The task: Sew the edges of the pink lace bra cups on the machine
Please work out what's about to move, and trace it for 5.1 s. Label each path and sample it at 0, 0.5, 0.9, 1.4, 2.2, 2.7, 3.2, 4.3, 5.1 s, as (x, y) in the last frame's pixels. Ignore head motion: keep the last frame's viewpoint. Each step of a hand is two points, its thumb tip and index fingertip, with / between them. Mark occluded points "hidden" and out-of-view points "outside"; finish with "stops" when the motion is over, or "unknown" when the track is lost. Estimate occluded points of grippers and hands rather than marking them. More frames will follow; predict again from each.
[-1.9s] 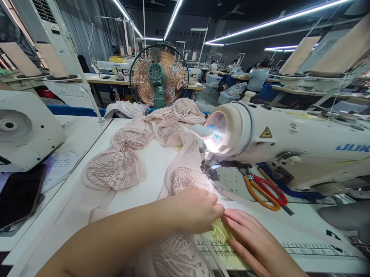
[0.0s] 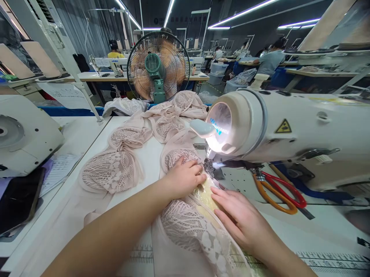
pink lace bra: (181, 204) (181, 203) (183, 187) (186, 199) (191, 205) (190, 195) (191, 205) (191, 196) (196, 176)
left hand: (196, 182)/(203, 178) (190, 177)/(198, 169) (214, 222)/(211, 218) (191, 167)/(190, 172) (194, 191)/(203, 176) (193, 176)/(204, 173) (191, 192)/(197, 182) (201, 174)/(197, 173) (204, 220)/(202, 184)
right hand: (219, 208)/(210, 196) (221, 206)/(212, 199) (220, 231)/(222, 243) (221, 229)/(213, 210) (220, 217)/(216, 226) (221, 217)/(214, 221) (224, 215)/(214, 210) (223, 197)/(211, 193) (222, 196)/(211, 192)

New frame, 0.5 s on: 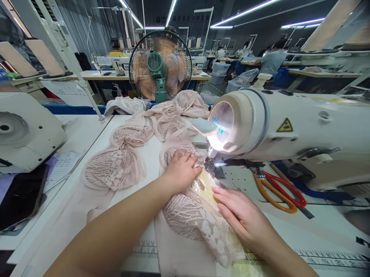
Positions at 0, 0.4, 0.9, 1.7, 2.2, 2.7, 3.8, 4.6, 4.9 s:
pink lace bra: (182, 200) (184, 185) (187, 196) (192, 202) (191, 193) (192, 203) (192, 194) (197, 174) (195, 169)
left hand: (190, 175)/(198, 168) (214, 218)/(212, 215) (192, 165)/(191, 170) (195, 189)/(204, 174) (194, 174)/(205, 172) (192, 190)/(198, 180) (202, 172)/(198, 171) (205, 217)/(203, 182) (195, 204)/(197, 170)
right hand: (221, 204)/(212, 197) (221, 228)/(222, 239) (221, 226)/(214, 207) (220, 214)/(217, 223) (222, 214)/(214, 218) (224, 212)/(214, 207) (224, 195)/(211, 191) (222, 194)/(211, 190) (222, 194)/(211, 187)

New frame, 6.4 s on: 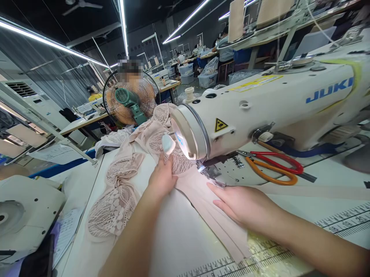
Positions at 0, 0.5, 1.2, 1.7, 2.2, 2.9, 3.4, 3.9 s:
pink lace bra: (179, 165) (174, 161) (174, 159) (175, 158) (173, 157) (168, 152) (167, 154) (164, 138)
left hand: (174, 177)/(171, 156) (199, 187)/(197, 190) (218, 228)/(213, 211) (209, 212)/(203, 198) (206, 206)/(203, 194) (199, 193)/(195, 181) (177, 167)/(172, 175) (166, 145)/(161, 142)
right hand: (218, 200)/(210, 186) (232, 212)/(227, 209) (240, 219)/(224, 208) (225, 203)/(213, 193) (216, 198)/(210, 184) (216, 199)/(209, 184) (220, 205)/(209, 190) (223, 208)/(208, 195)

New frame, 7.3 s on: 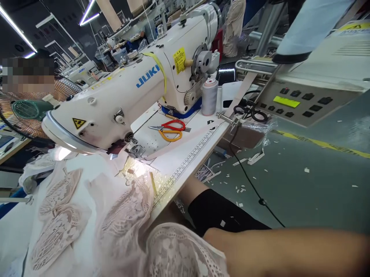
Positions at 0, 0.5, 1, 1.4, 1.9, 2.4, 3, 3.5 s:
pink lace bra: (147, 235) (153, 237) (179, 270) (179, 271) outside (173, 273) (174, 270) (171, 265)
right hand: outside (180, 226)/(173, 212) (173, 240)/(189, 257) (170, 246)/(183, 262) (169, 253)/(180, 268) (167, 233)/(178, 248) (169, 239)/(183, 251) (169, 220)/(170, 225)

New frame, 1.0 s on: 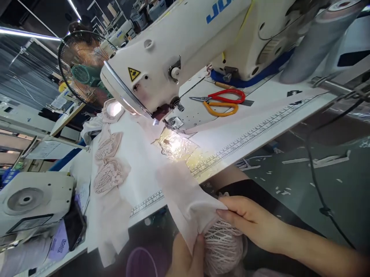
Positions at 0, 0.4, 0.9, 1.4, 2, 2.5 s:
pink lace bra: (211, 235) (211, 236) (207, 239) (206, 235) (206, 233) (203, 228)
left hand: (197, 233)/(189, 224) (200, 228)/(201, 227) (200, 222)/(209, 221) (195, 223)/(204, 219) (193, 215)/(202, 213) (190, 211)/(196, 203)
right hand: (214, 210)/(227, 230) (206, 214)/(216, 230) (204, 218)/(213, 234) (206, 203)/(213, 218) (204, 208)/(218, 222) (207, 192)/(203, 196)

